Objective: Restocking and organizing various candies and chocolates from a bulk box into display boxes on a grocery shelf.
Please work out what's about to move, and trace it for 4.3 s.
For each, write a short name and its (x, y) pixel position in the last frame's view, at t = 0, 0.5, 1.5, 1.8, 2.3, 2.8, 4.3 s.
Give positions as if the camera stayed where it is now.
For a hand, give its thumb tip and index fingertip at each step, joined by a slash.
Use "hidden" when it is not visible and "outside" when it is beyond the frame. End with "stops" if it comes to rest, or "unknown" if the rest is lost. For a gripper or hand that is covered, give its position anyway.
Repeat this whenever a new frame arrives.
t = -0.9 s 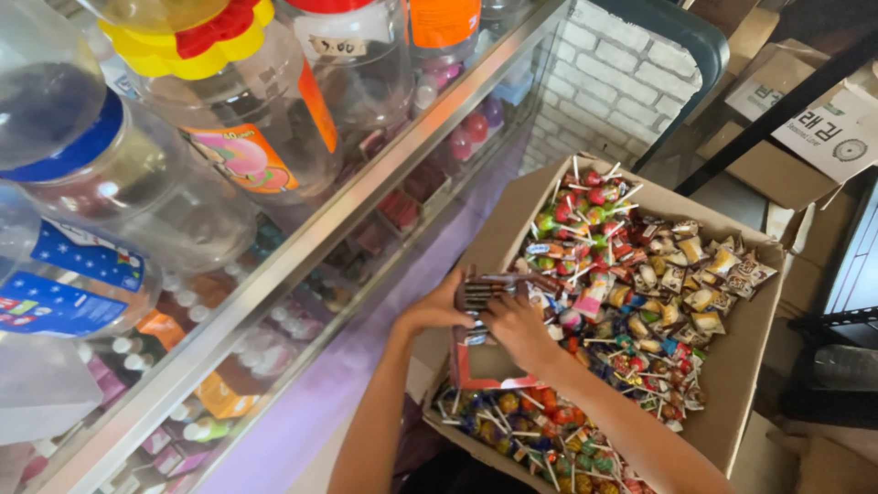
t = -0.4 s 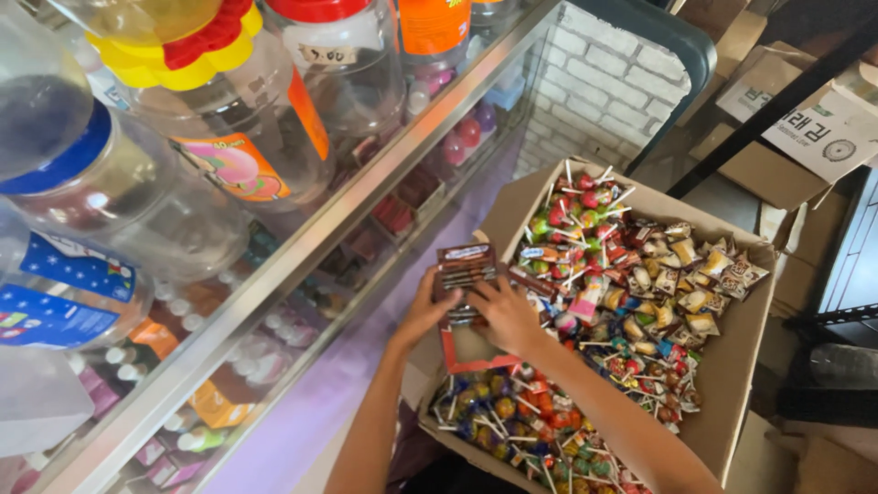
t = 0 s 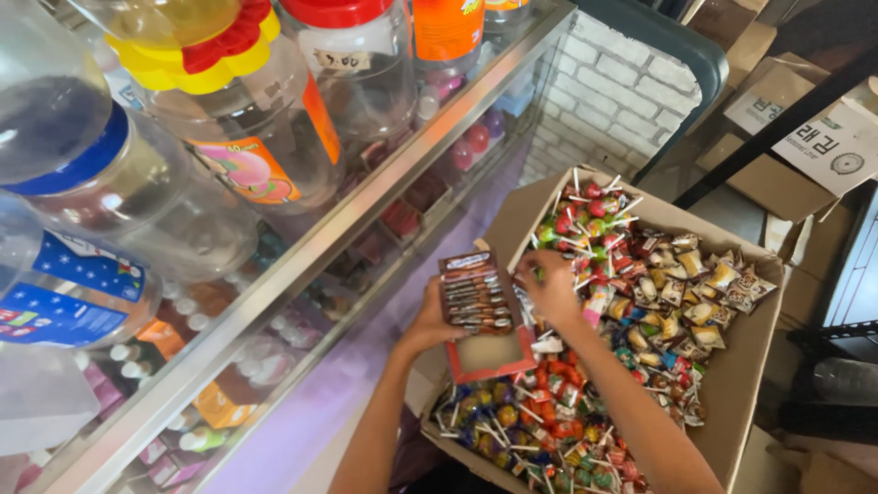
brown wrapped chocolate bar: hidden (538, 275) (475, 343) (480, 347) (487, 347) (484, 346) hidden
brown chocolate bar with white and blue logo: (537, 292) (537, 292) (537, 292) (537, 292) (530, 291) (544, 279) (487, 347)
right hand: (523, 267)/(524, 263) (556, 273)/(548, 255) (496, 344)/(487, 334) (490, 345)/(499, 330) (538, 300)/(540, 278) (545, 282)/(539, 273) (488, 355)/(507, 298)

